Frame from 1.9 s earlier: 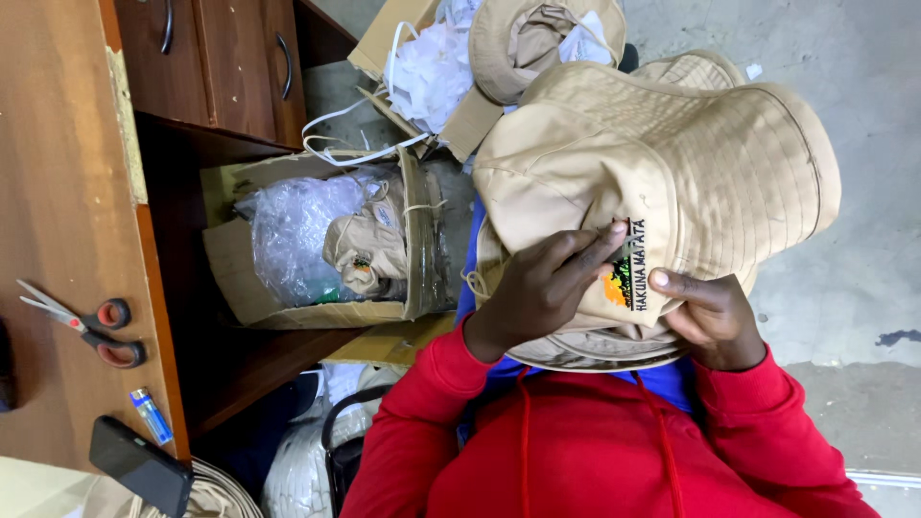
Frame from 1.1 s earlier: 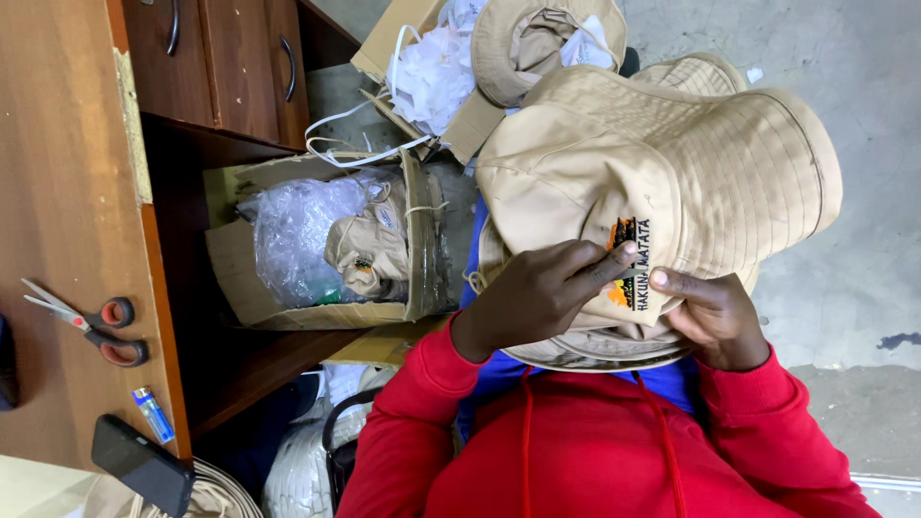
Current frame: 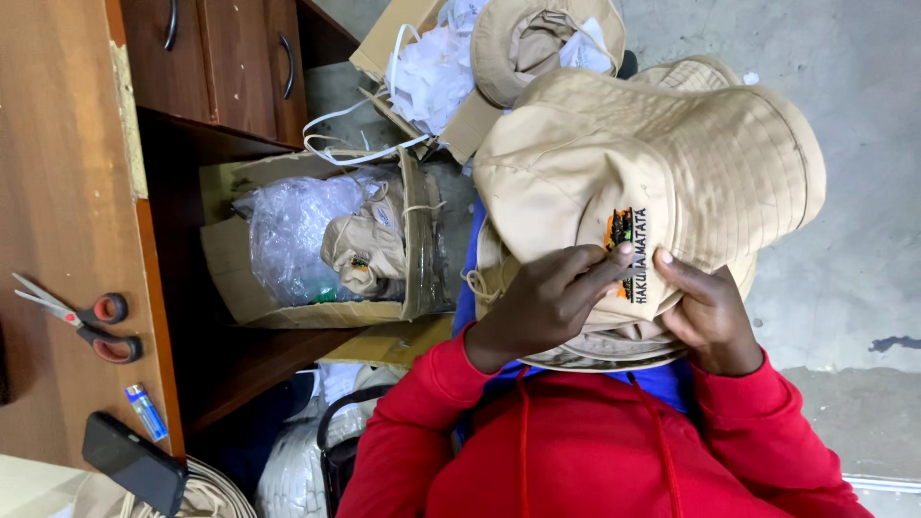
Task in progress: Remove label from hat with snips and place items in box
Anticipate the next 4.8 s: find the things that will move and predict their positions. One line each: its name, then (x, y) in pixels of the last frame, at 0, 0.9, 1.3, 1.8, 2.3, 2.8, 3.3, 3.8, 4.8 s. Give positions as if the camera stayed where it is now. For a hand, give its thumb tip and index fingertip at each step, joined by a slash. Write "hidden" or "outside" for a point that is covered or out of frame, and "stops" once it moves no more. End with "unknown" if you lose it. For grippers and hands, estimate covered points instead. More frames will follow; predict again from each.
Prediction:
beige embroidered bucket hat: (648, 194) (647, 196) (648, 195) (652, 195) (657, 213) (636, 210) (655, 202) (677, 211) (597, 197)
left hand: (617, 285)/(633, 254) (610, 279)/(642, 253) (614, 296)/(635, 261) (627, 306)/(644, 265) (597, 248)/(625, 203) (631, 220)/(624, 214) (612, 373)/(653, 323) (578, 269)/(592, 221) (592, 249)/(584, 204)
right hand: (653, 273)/(645, 226) (654, 256)/(639, 220) (655, 258)/(645, 219) (670, 265)/(637, 256) (671, 291)/(645, 272) (646, 293)/(633, 252) (688, 257)/(647, 248) (698, 270)/(695, 204) (634, 333)/(624, 263)

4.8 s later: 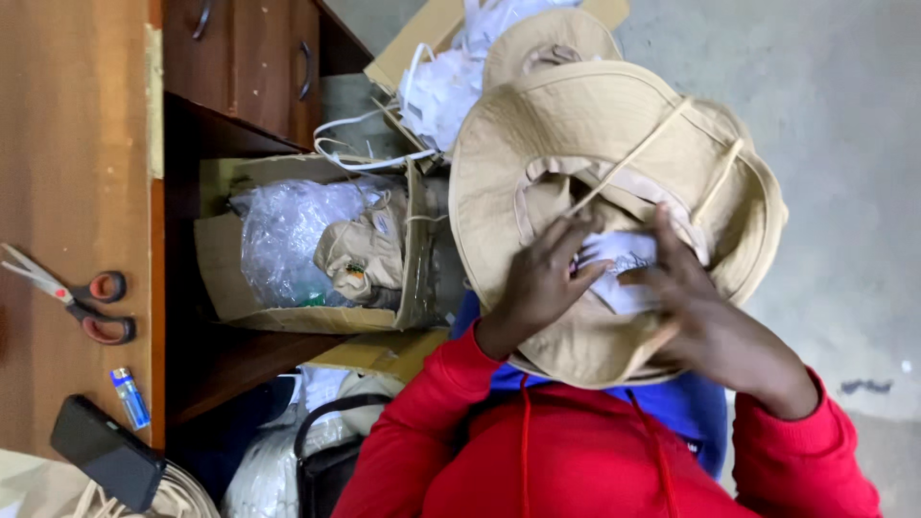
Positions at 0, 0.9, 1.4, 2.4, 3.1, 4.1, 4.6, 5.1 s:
beige embroidered bucket hat: (612, 216) (618, 211) (607, 215) (603, 222) (604, 218) (607, 215) (621, 180) (611, 211)
white backing label: (619, 269) (628, 283) (628, 285) (630, 285) (607, 296) (632, 265) (616, 261) (632, 296)
small metal thread snips: (578, 262) (601, 259) (600, 269) hidden hidden hidden hidden hidden
left hand: (602, 266)/(598, 222) (625, 263)/(617, 249) (633, 259)/(635, 252) (637, 235)/(624, 247) (599, 272)/(587, 265) (587, 239)/(580, 241) (559, 335)/(568, 338) (623, 290)/(624, 241)
right hand: (641, 344)/(633, 278) (649, 257)/(651, 220) (648, 231)/(636, 248) (638, 263)/(641, 259) (620, 289)/(608, 256) (642, 252)/(653, 250) (632, 239)/(632, 228) (636, 264)/(626, 253)

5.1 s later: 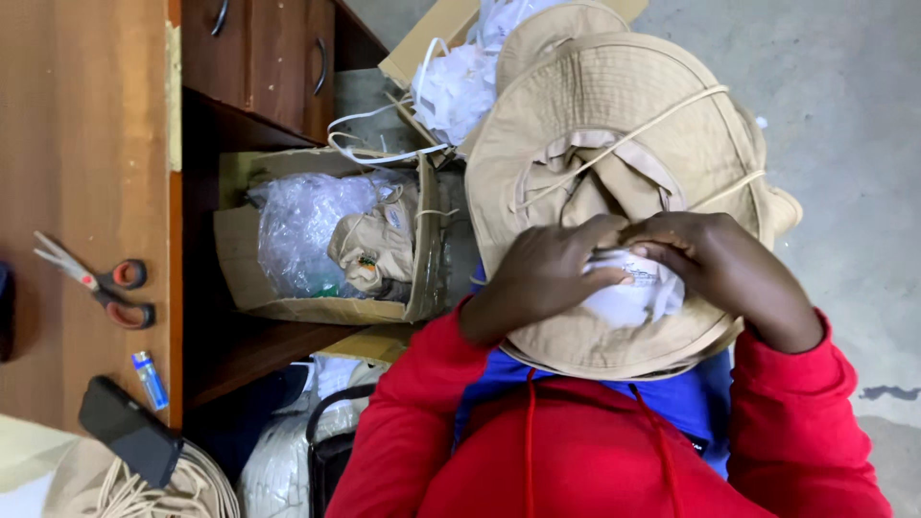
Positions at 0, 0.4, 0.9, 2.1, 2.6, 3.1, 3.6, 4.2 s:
beige embroidered bucket hat: (612, 201) (612, 200) (605, 197) (600, 213) (599, 209) (595, 204) (595, 211) (603, 195)
white backing label: (633, 288) (633, 271) (635, 268) (628, 271) (622, 285) (615, 305) (432, 226) (616, 289)
small metal thread snips: hidden hidden (585, 249) (598, 310) (597, 302) hidden hidden (596, 294)
left hand: (623, 282)/(625, 232) (631, 253)/(615, 245) (622, 248)/(605, 253) (619, 285)/(619, 287) (617, 310)/(621, 278) (615, 300)/(601, 291) (499, 251)/(516, 236) (613, 284)/(603, 270)
right hand: (638, 256)/(628, 244) (652, 228)/(647, 230) (740, 216)/(718, 228) (660, 280)/(639, 269) (624, 298)/(609, 258) (638, 300)/(628, 290) (639, 298)/(623, 287) (666, 280)/(639, 258)

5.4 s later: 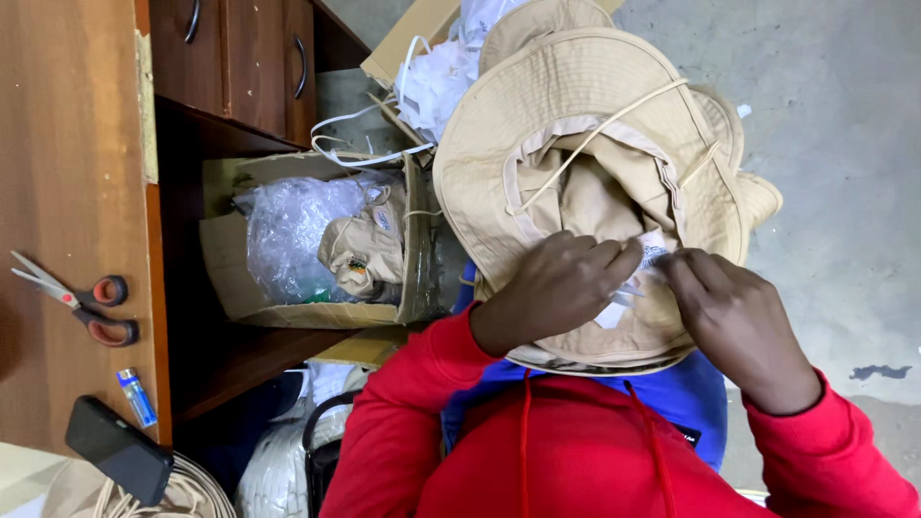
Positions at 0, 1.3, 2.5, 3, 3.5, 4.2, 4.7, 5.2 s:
white backing label: (619, 295) (620, 300) (607, 303) (630, 297) (621, 284) (589, 319) (518, 299) (548, 312)
small metal thread snips: (623, 295) (617, 290) (593, 284) hidden hidden (608, 307) (583, 298) (560, 290)
left hand: (609, 266)/(629, 250) (612, 265)/(631, 258) (616, 282)/(628, 270) (635, 273)/(639, 264) (634, 271)/(636, 260) (605, 290)/(609, 285) (541, 246)/(547, 255) (559, 276)/(585, 267)
right hand: (687, 280)/(669, 269) (677, 279)/(664, 264) (655, 288)/(646, 252) (640, 274)/(624, 262) (627, 297)/(623, 265) (616, 295)/(622, 291) (673, 275)/(661, 268) (610, 293)/(605, 278)

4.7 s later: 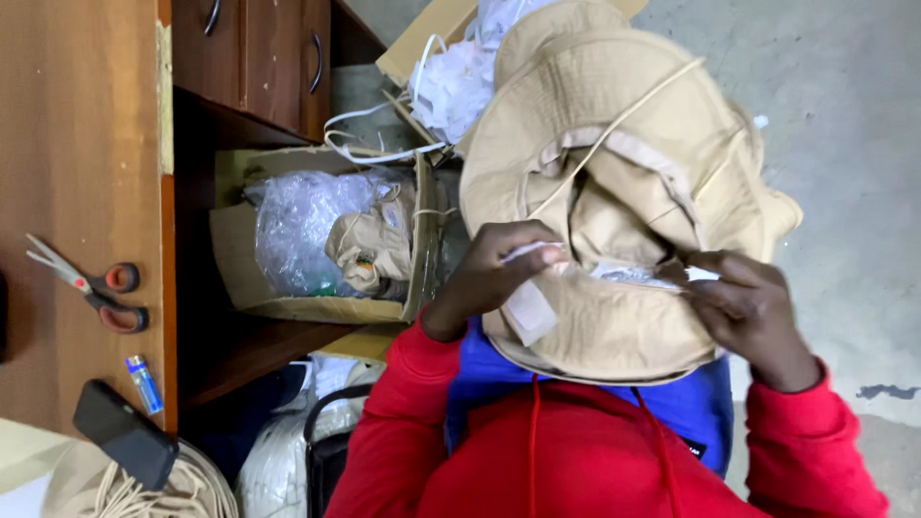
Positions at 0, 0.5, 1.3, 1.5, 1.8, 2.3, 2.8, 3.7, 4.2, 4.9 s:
beige embroidered bucket hat: (612, 206) (598, 208) (601, 213) (603, 206) (607, 205) (377, 233) (347, 212) stops
white backing label: (530, 305) (558, 319) (514, 276) (506, 291) (587, 335) (372, 243) (559, 247) (681, 240) (591, 172) hidden
small metal thread snips: (594, 306) (571, 297) (494, 245) (486, 251) (588, 305) (341, 234) (542, 221) hidden hidden hidden
left hand: (555, 253)/(560, 262) (571, 283)/(598, 276) (534, 251)/(533, 261) (525, 239)/(519, 254) (576, 281)/(585, 274) (326, 234)/(327, 233) (555, 212)/(565, 221) (580, 224)/(591, 197) (577, 158)/(573, 148) (444, 10)/outside
right hand: (686, 287)/(674, 280) (621, 303)/(617, 287) (612, 279)/(610, 292) (599, 286)/(597, 280) (682, 242)/(671, 224) (656, 235)/(643, 245) (551, 259)/(563, 218) (681, 189)/(670, 191) (611, 158)/(574, 142) (586, 203)/(569, 180)

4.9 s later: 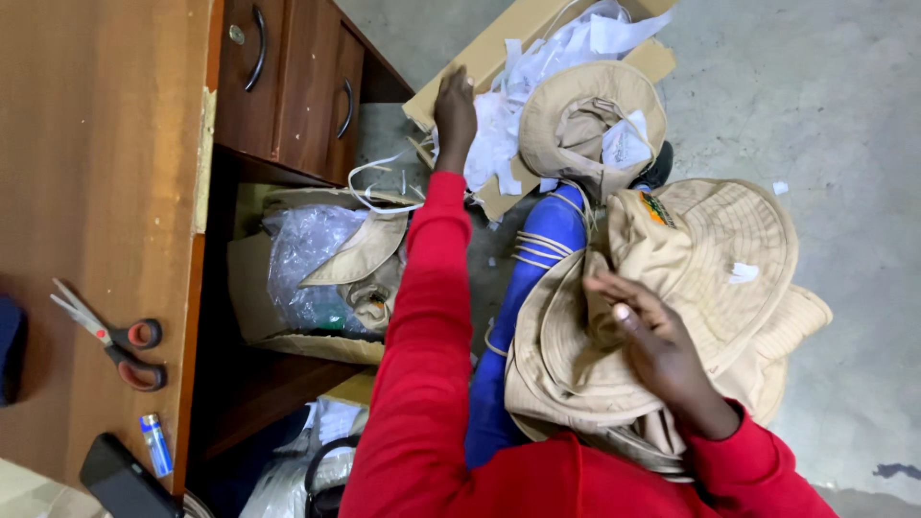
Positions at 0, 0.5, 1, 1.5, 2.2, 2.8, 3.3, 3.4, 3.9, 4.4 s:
beige embroidered bucket hat: (684, 281) (648, 273) (704, 294) (652, 327) (654, 336) (650, 359) (732, 397) (721, 388) (709, 365) (694, 342)
small metal thread snips: hidden hidden hidden hidden hidden hidden hidden (543, 429) (568, 402) (590, 379)
left hand: (473, 85)/(474, 71) (599, 232)/(605, 221) (602, 344)/(611, 314) (582, 356)/(599, 347) (563, 345)/(574, 340) (582, 383)/(575, 345) (572, 413)/(606, 379) (561, 435)/(578, 366) (592, 403)/(594, 393) (596, 361)/(596, 357)
right hand: (615, 315)/(597, 283) (677, 336)/(662, 328) (742, 351)/(827, 322) (651, 388)/(674, 318) unknown

